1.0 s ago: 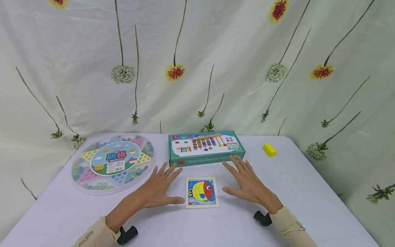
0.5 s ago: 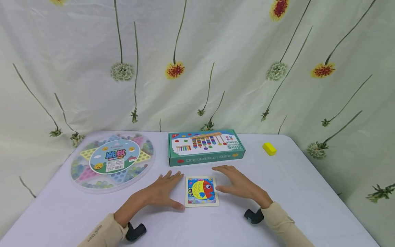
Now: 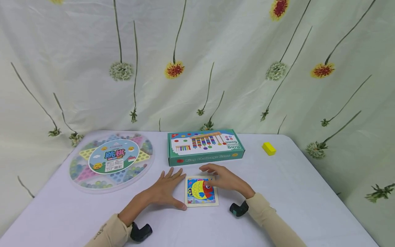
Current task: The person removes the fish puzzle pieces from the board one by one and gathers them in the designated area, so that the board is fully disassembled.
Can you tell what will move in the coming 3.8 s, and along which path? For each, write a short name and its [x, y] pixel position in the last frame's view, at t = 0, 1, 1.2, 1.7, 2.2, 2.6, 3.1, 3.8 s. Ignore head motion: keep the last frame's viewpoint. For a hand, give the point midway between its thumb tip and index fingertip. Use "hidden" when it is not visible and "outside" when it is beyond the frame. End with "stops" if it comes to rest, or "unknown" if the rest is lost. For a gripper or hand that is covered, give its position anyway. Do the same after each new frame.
right hand: [194, 176] [189, 181] stops

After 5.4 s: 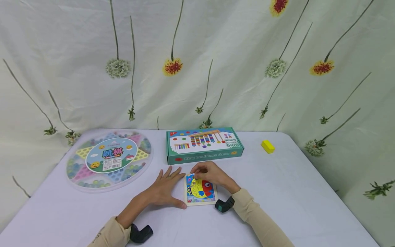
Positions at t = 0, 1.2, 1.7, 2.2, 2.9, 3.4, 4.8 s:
blue corner puzzle piece: [191, 178] [215, 175] [224, 177] [224, 178] [224, 179] [224, 179] hidden
right hand: [185, 174] [209, 171] [218, 172] [218, 173] [218, 174] [218, 174] [191, 177]

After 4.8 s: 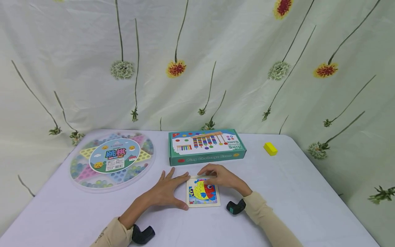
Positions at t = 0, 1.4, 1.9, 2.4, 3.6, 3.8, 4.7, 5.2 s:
yellow, red and blue edge puzzle piece: [201, 183] [201, 183] [201, 183] [201, 182] [200, 181] [200, 180] [201, 177] [217, 172]
right hand: [193, 178] [191, 183] [191, 183] [193, 182] [192, 181] [193, 181] [194, 176] [209, 171]

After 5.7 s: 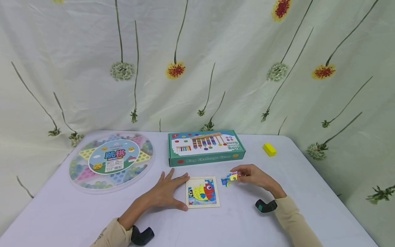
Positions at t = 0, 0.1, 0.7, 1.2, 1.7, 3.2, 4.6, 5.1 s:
right hand: [226, 176] [228, 176] [231, 179] [231, 178] [232, 179] [200, 179] [201, 185] [201, 186]

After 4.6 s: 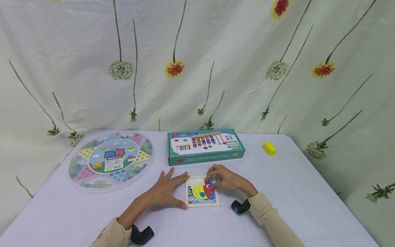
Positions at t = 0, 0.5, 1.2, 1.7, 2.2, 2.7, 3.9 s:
blue and red corner puzzle piece: [210, 183] [210, 182] [209, 180] [209, 180] [209, 180] [209, 179] [237, 171]
right hand: [200, 184] [200, 185] [200, 181] [200, 181] [201, 181] [201, 179] [229, 171]

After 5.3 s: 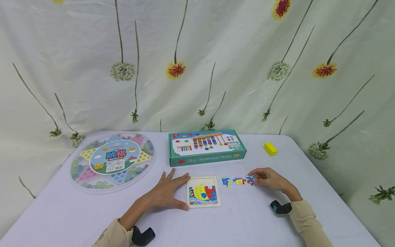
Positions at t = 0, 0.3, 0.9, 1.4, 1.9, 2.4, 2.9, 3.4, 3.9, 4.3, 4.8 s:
right hand: [243, 178] [244, 178] [244, 178] [234, 172] [204, 177] [192, 185] [191, 188] stops

